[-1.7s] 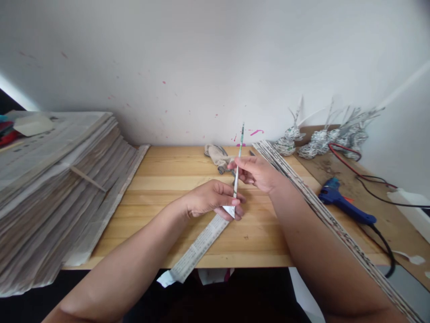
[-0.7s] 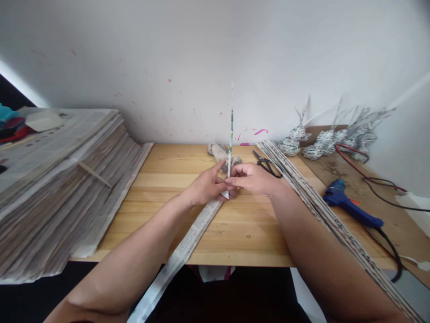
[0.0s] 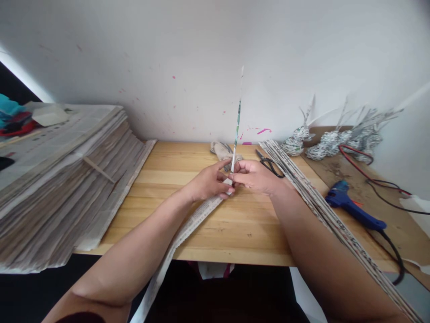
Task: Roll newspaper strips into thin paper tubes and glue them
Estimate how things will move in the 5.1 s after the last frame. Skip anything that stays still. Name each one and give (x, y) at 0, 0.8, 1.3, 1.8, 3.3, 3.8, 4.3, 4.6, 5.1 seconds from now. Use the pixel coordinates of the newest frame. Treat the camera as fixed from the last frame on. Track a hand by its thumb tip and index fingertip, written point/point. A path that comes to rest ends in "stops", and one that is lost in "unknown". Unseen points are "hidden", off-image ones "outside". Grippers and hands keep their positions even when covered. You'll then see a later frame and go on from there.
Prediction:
partly rolled newspaper strip: (231, 178) (233, 175) (236, 163) (233, 157) (225, 163) (224, 163) (225, 164) (226, 165) (229, 164)
left hand: (237, 191)/(233, 161) (236, 189)/(234, 166) (176, 170)/(184, 159) unknown
right hand: (228, 176)/(234, 176) (231, 176)/(236, 178) (239, 159)/(243, 162) (236, 156)/(241, 160) (228, 166)/(233, 166) (228, 168)/(231, 165) (229, 170)/(232, 166) (231, 169)/(233, 165) (234, 168)/(237, 164)

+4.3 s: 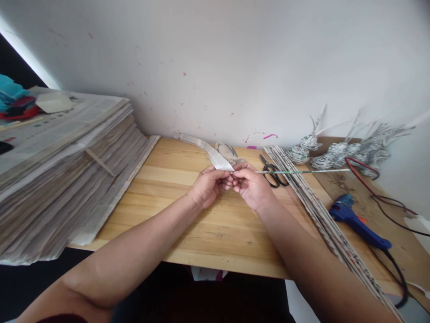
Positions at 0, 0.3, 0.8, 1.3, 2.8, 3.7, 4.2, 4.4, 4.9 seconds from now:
left hand: (231, 174)/(232, 173) (231, 174)/(232, 172) (238, 176)/(235, 167) (236, 173)/(233, 167) (231, 167)/(226, 162) (234, 171)/(229, 165) (234, 172)/(229, 166) (234, 172)/(230, 167) (236, 172)/(232, 170)

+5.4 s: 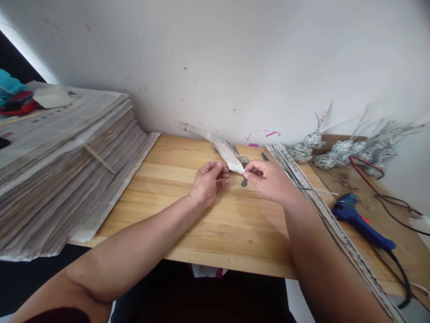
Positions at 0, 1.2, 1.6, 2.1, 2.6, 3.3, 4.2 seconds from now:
partly rolled newspaper strip: (239, 169) (224, 165) stops
left hand: (227, 160)/(224, 167) (232, 167)/(230, 166) (228, 167)/(228, 165) (229, 166)/(228, 164) stops
right hand: (244, 174)/(245, 178) (236, 175)/(234, 173) (236, 173)/(232, 173) (234, 176)/(234, 176) (234, 175)/(236, 178) (235, 175)/(235, 179) (234, 176)/(238, 185)

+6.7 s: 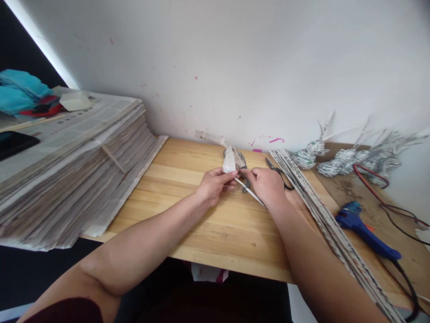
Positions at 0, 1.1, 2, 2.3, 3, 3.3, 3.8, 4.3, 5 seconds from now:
left hand: (239, 172)/(236, 172) (235, 166)/(232, 170) (233, 167)/(234, 169) (232, 166)/(234, 169) (231, 166)/(233, 166) (229, 165)/(231, 166) (228, 163)/(230, 165) stops
right hand: (244, 168)/(251, 180) (235, 179)/(236, 181) (236, 180)/(236, 189) (235, 181)/(238, 190) (236, 182)/(237, 191) (233, 184)/(236, 187) (235, 182)/(235, 191) stops

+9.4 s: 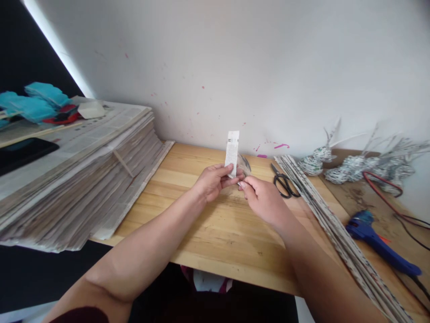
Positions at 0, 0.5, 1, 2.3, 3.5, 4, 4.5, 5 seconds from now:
left hand: (234, 166)/(238, 168) (237, 171)/(239, 167) (239, 170)/(238, 166) (240, 173)/(235, 175) (237, 177)/(236, 173) (238, 178)/(236, 173) (235, 177)/(235, 173) (231, 176)/(234, 174)
right hand: (243, 184)/(241, 191) (240, 185)/(240, 190) (236, 184)/(238, 188) (236, 177)/(237, 179) (239, 177)/(236, 176) stops

